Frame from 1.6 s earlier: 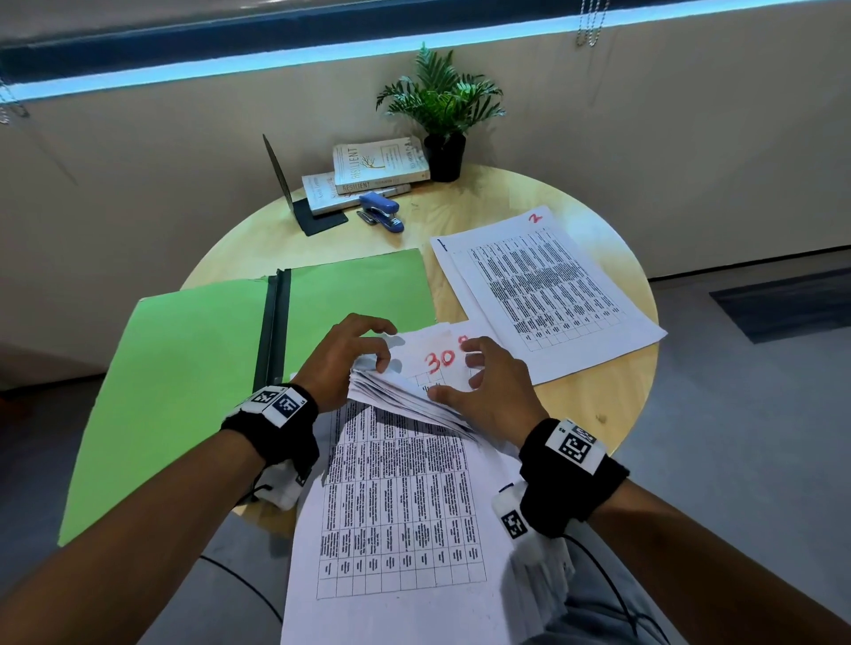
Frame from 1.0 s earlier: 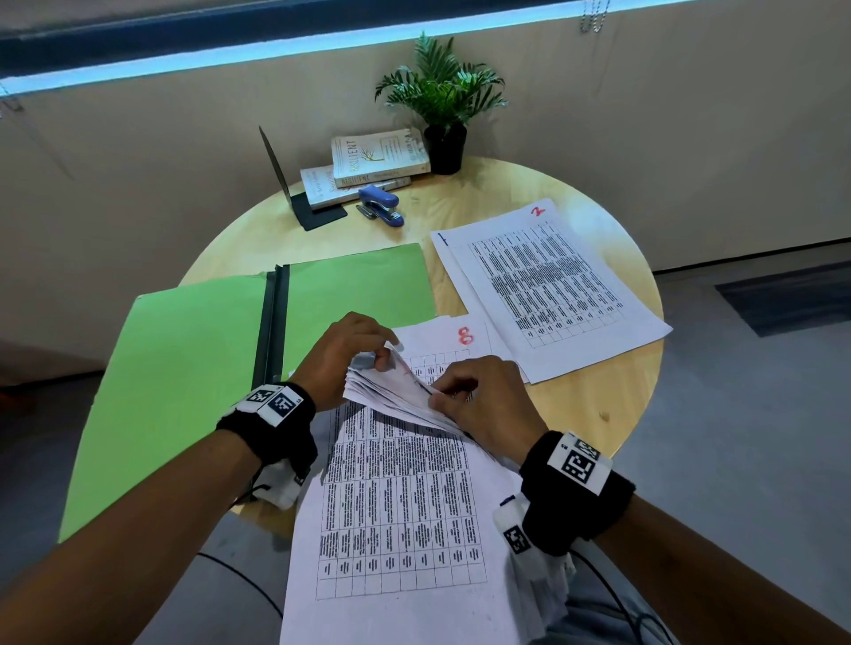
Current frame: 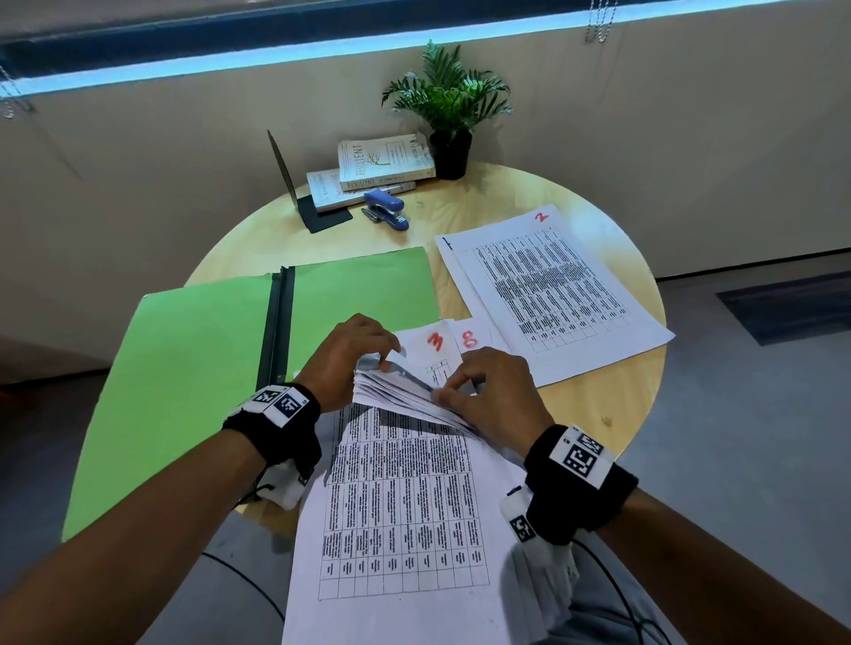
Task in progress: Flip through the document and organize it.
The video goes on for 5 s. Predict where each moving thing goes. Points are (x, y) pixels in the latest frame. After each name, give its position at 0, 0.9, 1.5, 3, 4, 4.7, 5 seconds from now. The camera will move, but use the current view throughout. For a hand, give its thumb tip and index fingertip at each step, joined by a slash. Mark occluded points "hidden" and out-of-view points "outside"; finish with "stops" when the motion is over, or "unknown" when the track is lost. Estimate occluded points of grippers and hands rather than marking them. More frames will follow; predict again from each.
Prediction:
stack of printed pages: (412, 489) (420, 452) (419, 456) (420, 444) (406, 448) stops
printed sheet numbered 3: (428, 356) (469, 369) (514, 389) (555, 222) (555, 222) hidden hidden
printed sheet numbered 4: hidden hidden hidden (441, 369) (488, 338) (537, 289) (531, 286)
printed sheets numbered 5 and 6: (404, 499) (413, 458) (414, 462) (411, 453) (394, 454) (393, 455) (397, 460)
left hand: (377, 372)/(389, 366) (386, 361)/(403, 311) (375, 361)/(400, 323) (350, 357)/(369, 362) (363, 359)/(376, 358) (376, 372)/(388, 330) (385, 381)/(389, 338)
right hand: (430, 387)/(451, 399) (477, 350)/(487, 353) (515, 349)/(535, 357) (455, 350)/(473, 335) (534, 282)/(564, 297) (579, 266)/(587, 246) (511, 267)/(523, 257)

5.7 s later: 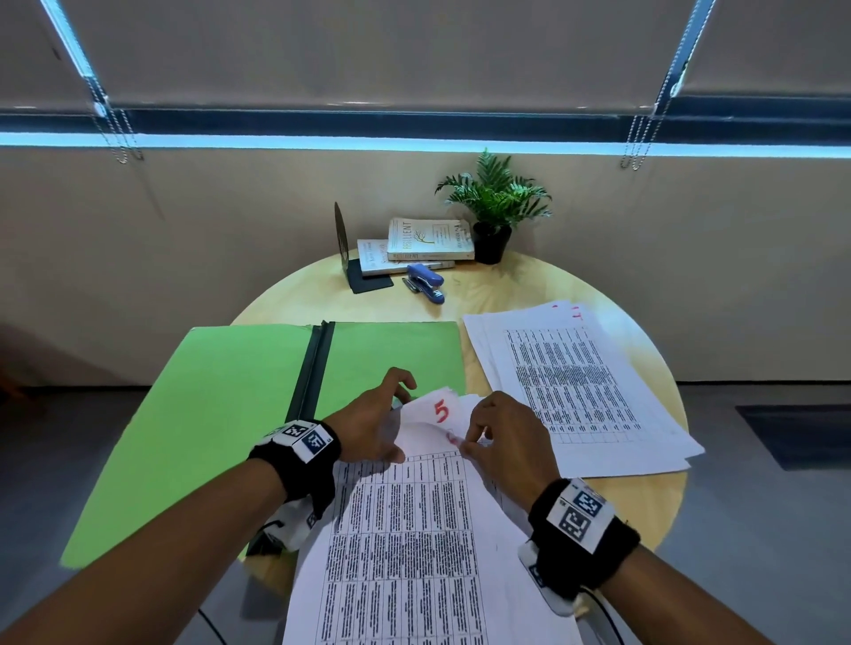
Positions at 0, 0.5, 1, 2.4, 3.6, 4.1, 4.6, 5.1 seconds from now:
stack of printed pages: (412, 539) (411, 538) (417, 542) (427, 478) (425, 552) (429, 564) (411, 540) (430, 520)
printed sheets numbered 5 and 6: (403, 552) (404, 552) (407, 556) (570, 410) (579, 404) (579, 404) hidden hidden
printed sheet numbered 7: hidden hidden (435, 413) (426, 468) (421, 558) (428, 547) (537, 476) (573, 401)
left hand: (402, 461)/(411, 389) (403, 453)/(408, 408) (399, 459)/(403, 431) (396, 424)/(397, 431) (399, 465)/(425, 397) (406, 434)/(411, 398) (405, 442)/(399, 426) (394, 450)/(406, 433)
right hand: (455, 446)/(472, 449) (455, 446)/(466, 444) (448, 462)/(449, 458) (598, 341)/(618, 344) (450, 435)/(466, 431) (462, 411)/(464, 413) (590, 386)/(603, 404) (622, 361)/(624, 369)

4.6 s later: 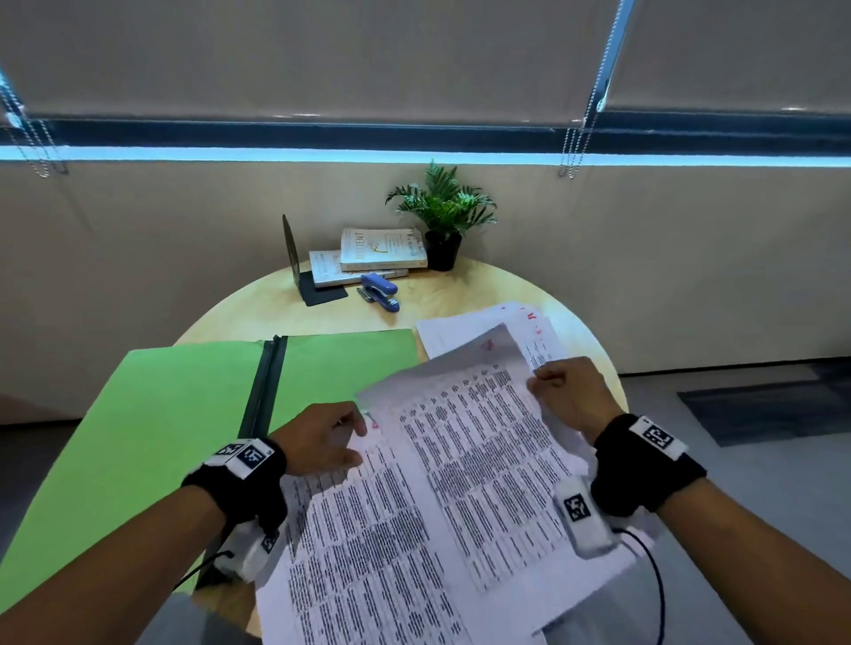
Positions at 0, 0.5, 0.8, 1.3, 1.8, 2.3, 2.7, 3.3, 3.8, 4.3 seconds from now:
stack of printed pages: (372, 552) (391, 529) (390, 540) (390, 556) (389, 555) (390, 555) (390, 555) (388, 559) (385, 554) (381, 552)
printed sheet numbered 7: (489, 472) (523, 398) (519, 404) (524, 397) stops
printed sheet numbered 8: (459, 447) (459, 447) (459, 447) (459, 447) (451, 464) (446, 475) stops
left hand: (362, 452)/(355, 437) (352, 462)/(363, 443) (354, 461)/(365, 443) (357, 422)/(354, 442) (352, 466)/(365, 414) (344, 457)/(358, 445) (342, 456)/(357, 445) (333, 454)/(345, 453) (337, 457)/(343, 434) (354, 447)/(351, 437)
right hand: (537, 382)/(550, 398) (566, 356)/(569, 364) (557, 374)/(555, 367) (420, 424)/(424, 413) (398, 466)/(406, 418) (459, 448)/(455, 413) (445, 449)/(455, 412) (446, 461)/(458, 405) (445, 419)/(457, 423) (443, 447)/(462, 449)

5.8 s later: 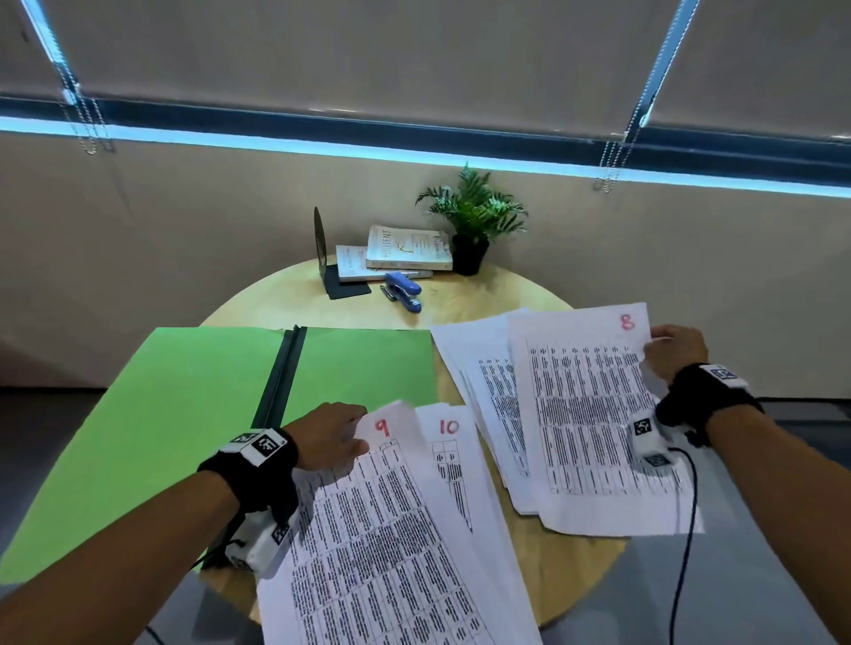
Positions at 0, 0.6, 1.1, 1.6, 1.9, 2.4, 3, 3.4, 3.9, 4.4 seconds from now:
stack of printed pages: (388, 539) (384, 538) (390, 558) (392, 556) (393, 558) (389, 561) (390, 566) (392, 566) (390, 547) (400, 518)
printed sheet numbered 8: (596, 415) (543, 403) (545, 426) (545, 426) (545, 426) (545, 426) (545, 426) (545, 426) hidden hidden
printed sheet numbered 9: (375, 545) (388, 517) (386, 566) (385, 576) (385, 580) (377, 579) (376, 587) (431, 470) (497, 379) (546, 362)
left hand: (368, 440)/(361, 436) (368, 442)/(365, 438) (370, 443)/(368, 438) (380, 437)/(367, 445) (380, 428)/(353, 441) (371, 427)/(346, 440) (374, 431)/(358, 445) (368, 458)/(371, 452) (373, 449)/(369, 447) (375, 449)/(376, 446)
right hand: (650, 351)/(637, 341) (564, 359)/(559, 349) (443, 420)/(454, 412) (418, 442)/(427, 432) (410, 438)/(420, 413) (417, 421)/(413, 419) (395, 427)/(412, 422) (438, 338)/(446, 341) (545, 291)/(553, 307) (574, 312)/(567, 307)

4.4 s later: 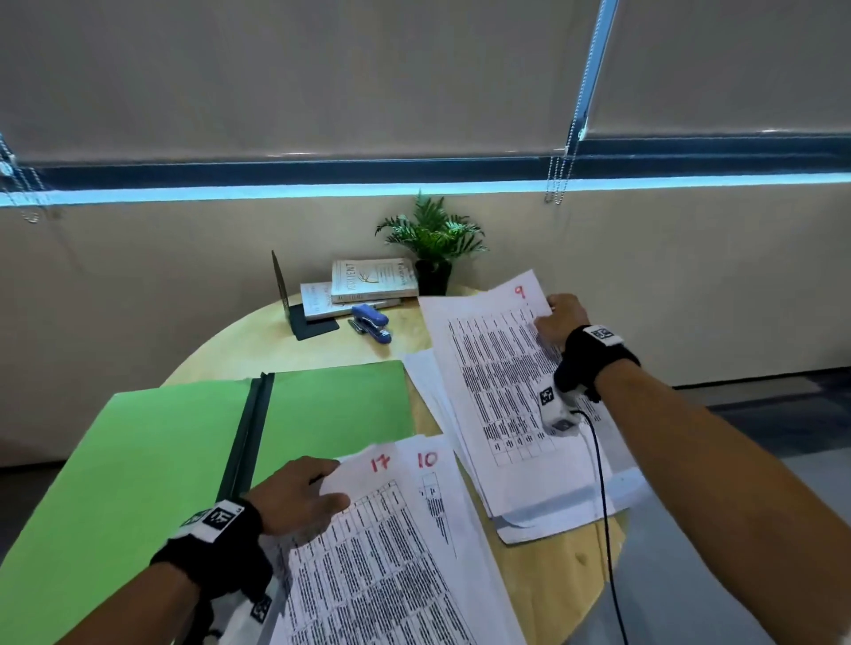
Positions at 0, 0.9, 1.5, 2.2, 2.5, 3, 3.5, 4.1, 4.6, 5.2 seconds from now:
stack of printed pages: (386, 565) (377, 604) (380, 611) (380, 611) (379, 613) (383, 621) (389, 582) (378, 582) (380, 583) (387, 592)
printed sheet numbered 9: (512, 383) (507, 431) (507, 431) (507, 431) (507, 431) (507, 431) (507, 431) hidden hidden hidden
printed sheet numbered 10: (441, 505) (441, 505) (417, 520) (418, 521) (417, 520) (426, 522) (444, 472) (483, 433) (523, 429) (541, 419)
left hand: (352, 495)/(353, 491) (333, 509)/(349, 495) (313, 513)/(330, 519) (314, 509)/(327, 517) (312, 508)/(325, 517) (313, 514)/(335, 515) (324, 473)/(358, 442) (339, 477)/(359, 457) (346, 476)/(351, 473) (339, 484)/(354, 470)
right hand: (539, 326)/(532, 321) (427, 463)/(428, 454) (429, 490)/(443, 446) (427, 484)/(432, 456) (430, 470)/(438, 432) (426, 470)/(439, 455) (465, 427)/(473, 434) (544, 380)/(541, 375) (551, 395)/(553, 401) (429, 468)/(445, 443)

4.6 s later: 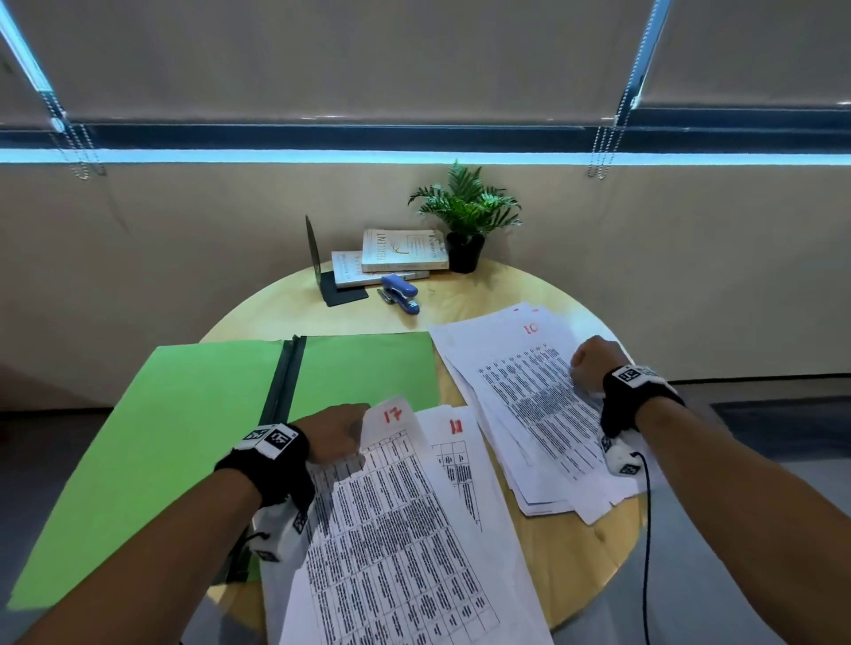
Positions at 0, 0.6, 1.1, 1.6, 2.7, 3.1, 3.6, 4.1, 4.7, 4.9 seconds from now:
stack of printed pages: (399, 539) (406, 548) (406, 546) (404, 546) (389, 530) (391, 524) (397, 547) (396, 552) stops
printed sheet numbered 10: (548, 406) (569, 397) (569, 397) (569, 397) (569, 397) (569, 397) (569, 397) (574, 512) hidden hidden
printed sheet numbered 11: (465, 479) (465, 479) (467, 483) (465, 481) (544, 381) (540, 397) (549, 404) stops
left hand: (371, 437)/(376, 435) (363, 444)/(378, 433) (363, 444)/(378, 433) (366, 445)/(378, 433) (358, 450)/(392, 443) (358, 456)/(388, 451) (355, 463)/(391, 441) (359, 462)/(390, 443) (351, 460)/(379, 448) (349, 464)/(379, 450)
right hand: (579, 375)/(581, 381) (452, 436)/(468, 414) (454, 447)/(471, 417) (481, 406)/(476, 412) (566, 294)/(579, 301) (549, 330)/(576, 341) (634, 388)/(658, 402) (647, 416)/(674, 423) (468, 448)/(480, 430) (471, 448)/(486, 426)

